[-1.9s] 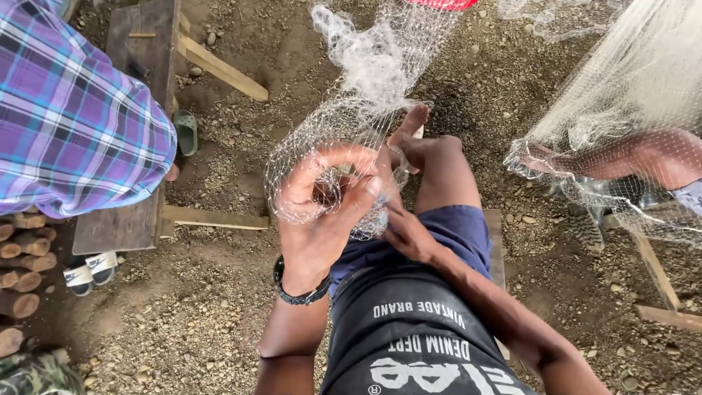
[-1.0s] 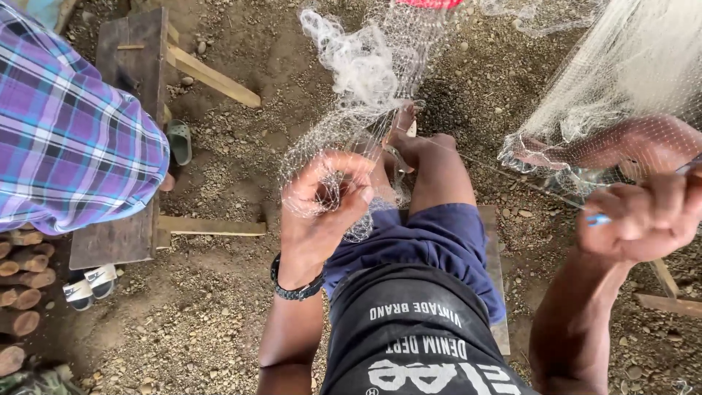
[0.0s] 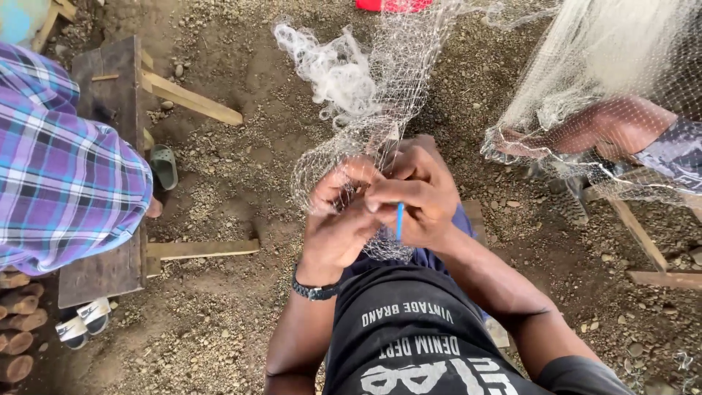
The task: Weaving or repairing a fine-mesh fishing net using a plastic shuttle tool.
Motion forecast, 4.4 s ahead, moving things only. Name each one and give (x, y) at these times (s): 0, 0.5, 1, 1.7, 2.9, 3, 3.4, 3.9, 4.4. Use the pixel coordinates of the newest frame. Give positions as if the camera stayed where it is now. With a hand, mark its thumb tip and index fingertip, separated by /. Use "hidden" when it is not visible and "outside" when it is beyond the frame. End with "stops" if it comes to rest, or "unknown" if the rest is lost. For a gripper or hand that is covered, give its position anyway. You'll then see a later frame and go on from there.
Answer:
blue plastic netting shuttle: (400, 219) (435, 198) (430, 218) (446, 263) (661, 197) (635, 194) (527, 183) (422, 201) (459, 213)
fine-mesh white fishing net: (375, 126) (412, 103) (438, 121) (474, 144) (378, 134) (376, 133) (364, 132) (369, 131) (340, 134)
left hand: (377, 205)/(379, 179) (360, 136)/(385, 114) (391, 165)/(411, 176) (419, 191)/(459, 207) (375, 202)/(373, 188) (375, 207)/(369, 184) (378, 177)/(377, 165) (363, 165)/(376, 161) (345, 159)/(355, 158)
right hand: (383, 212)/(374, 191) (428, 171)/(417, 172) (433, 192)/(417, 194) (453, 249)/(435, 227) (665, 231)/(693, 247) unknown

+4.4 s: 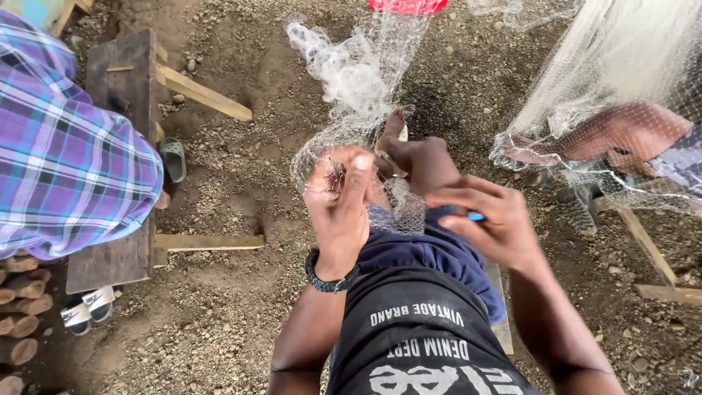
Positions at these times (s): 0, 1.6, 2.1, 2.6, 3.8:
blue plastic netting shuttle: (475, 216) (479, 160) (432, 156) (530, 166) (620, 76)
fine-mesh white fishing net: (360, 132) (404, 134) (396, 134) (396, 134) (401, 139)
left hand: (365, 157)/(374, 156) (410, 210)/(407, 198) (392, 209)/(402, 200) (333, 213)/(382, 187) (410, 199)/(414, 195)
right hand: (439, 220)/(429, 200) (504, 148)/(427, 136) (443, 159)/(442, 143) (515, 156)/(477, 143) (573, 92)/(559, 73)

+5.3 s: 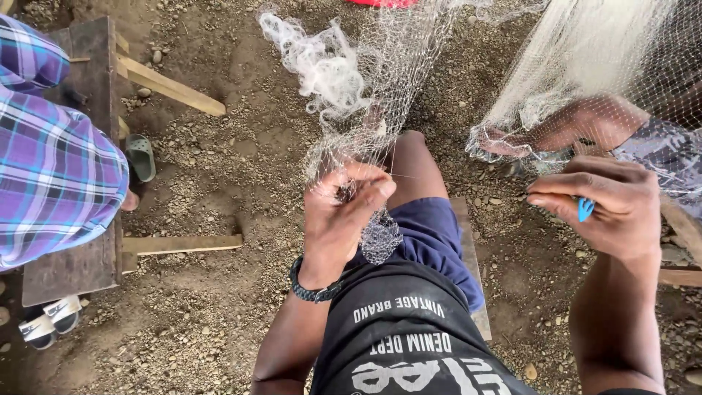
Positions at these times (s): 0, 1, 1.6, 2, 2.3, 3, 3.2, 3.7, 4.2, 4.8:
blue plastic netting shuttle: (586, 207) (561, 218) (547, 208) (538, 204) (524, 201) (526, 201) (514, 196) (451, 172) (450, 167) (542, 272)
fine-mesh white fishing net: (373, 132) (375, 131) (374, 130) (382, 130) (383, 129) (395, 134) (387, 132) (388, 128) (387, 130) (386, 136)
left hand: (385, 190)/(377, 185) (392, 189)/(388, 180) (390, 175)/(390, 169) (371, 170)/(399, 180) (395, 190)/(392, 183) (383, 186)/(396, 192) (400, 193)/(405, 187) (391, 188)/(393, 178) (398, 190)/(402, 178) (400, 196)/(397, 191)
right hand: (530, 206)/(534, 191) (516, 221)/(518, 210) (506, 215)/(507, 202) (503, 215)/(500, 195) (489, 211)/(486, 195) (492, 210)/(489, 194) (484, 208)/(477, 184) (395, 172)/(396, 160) (395, 182)/(402, 181) (494, 272)/(478, 255)

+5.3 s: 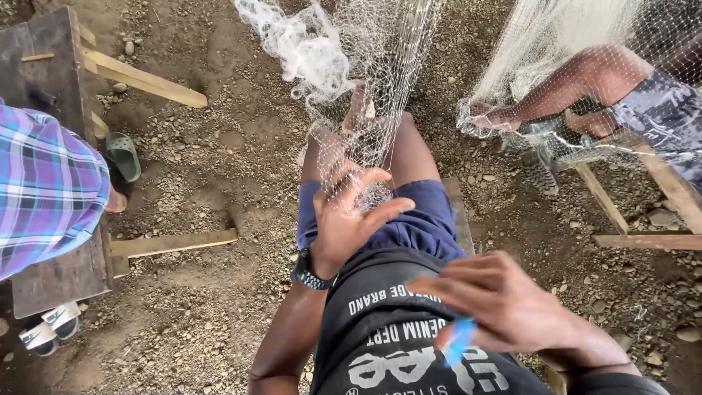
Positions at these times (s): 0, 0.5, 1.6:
blue plastic netting shuttle: (460, 339) (415, 179) (396, 175)
left hand: (407, 201)/(387, 180) (347, 188)/(383, 200) (361, 182)/(376, 189)
right hand: (438, 347)/(407, 281) (422, 171)/(422, 173) (389, 196)/(369, 184)

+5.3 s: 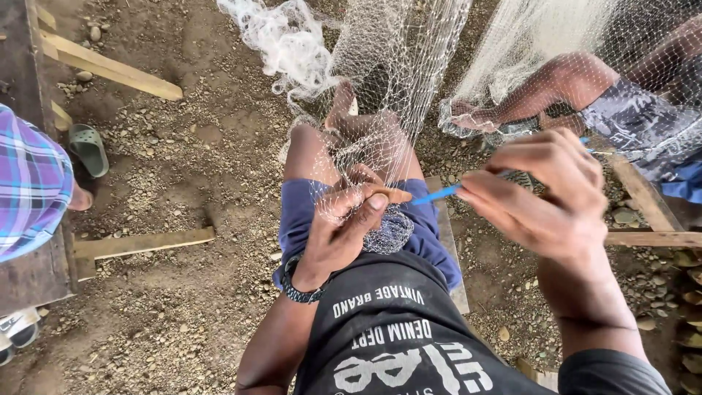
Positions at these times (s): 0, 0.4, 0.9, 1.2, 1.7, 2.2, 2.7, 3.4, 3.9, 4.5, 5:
blue plastic netting shuttle: (483, 181) (453, 173) (407, 192) (541, 367) (520, 273) (449, 285) (461, 174) (414, 190) (389, 236) (467, 179) (500, 180)
left hand: (381, 205)/(404, 201) (381, 210)/(407, 205) (387, 210)/(396, 188) (389, 192)/(405, 180) (398, 204)/(395, 189) (378, 209)/(375, 190) (374, 200)/(377, 188) (368, 200)/(377, 217) (387, 188)/(400, 191) (401, 226)/(404, 199) (376, 210)/(396, 199)
right hand: (464, 184)/(473, 181) (428, 188)/(437, 173) (378, 221)/(399, 217) (521, 313)/(506, 289) (511, 269)/(488, 247) (467, 285)/(425, 243) (422, 191)/(434, 177) (420, 196)/(420, 174) (388, 261)/(418, 251) (455, 202)/(447, 159) (488, 188)/(481, 169)

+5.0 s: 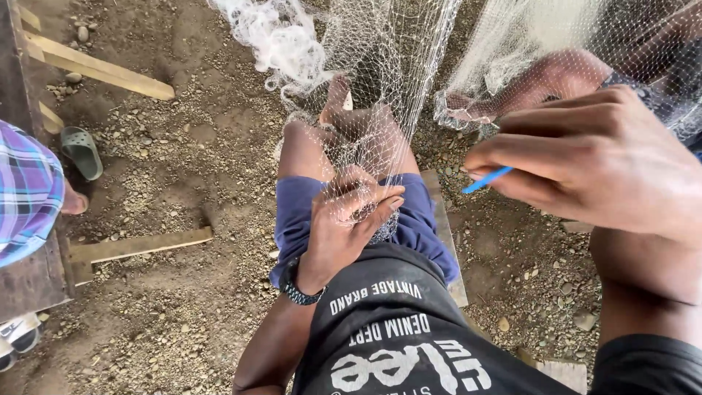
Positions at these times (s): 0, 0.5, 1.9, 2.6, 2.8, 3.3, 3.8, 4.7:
blue plastic netting shuttle: (494, 176) (475, 337) (407, 198) (407, 182) (395, 181) (390, 191) (385, 193) (359, 225)
fine-mesh white fishing net: (381, 121) (379, 122) (364, 128) (372, 125) stops
left hand: (370, 207)/(390, 196) (327, 194)/(389, 198) (348, 200)/(375, 194) (363, 200)/(373, 196) (359, 194)/(375, 191) (359, 202)/(383, 197) (358, 205)/(382, 187) (333, 231)/(331, 208)
right hand: (482, 184)/(474, 164) (467, 291)/(450, 298) (419, 199)/(419, 184) (393, 206)/(385, 192) (400, 188)/(383, 177) (372, 210)/(367, 203) (369, 216)/(366, 207) (375, 226)/(368, 224)

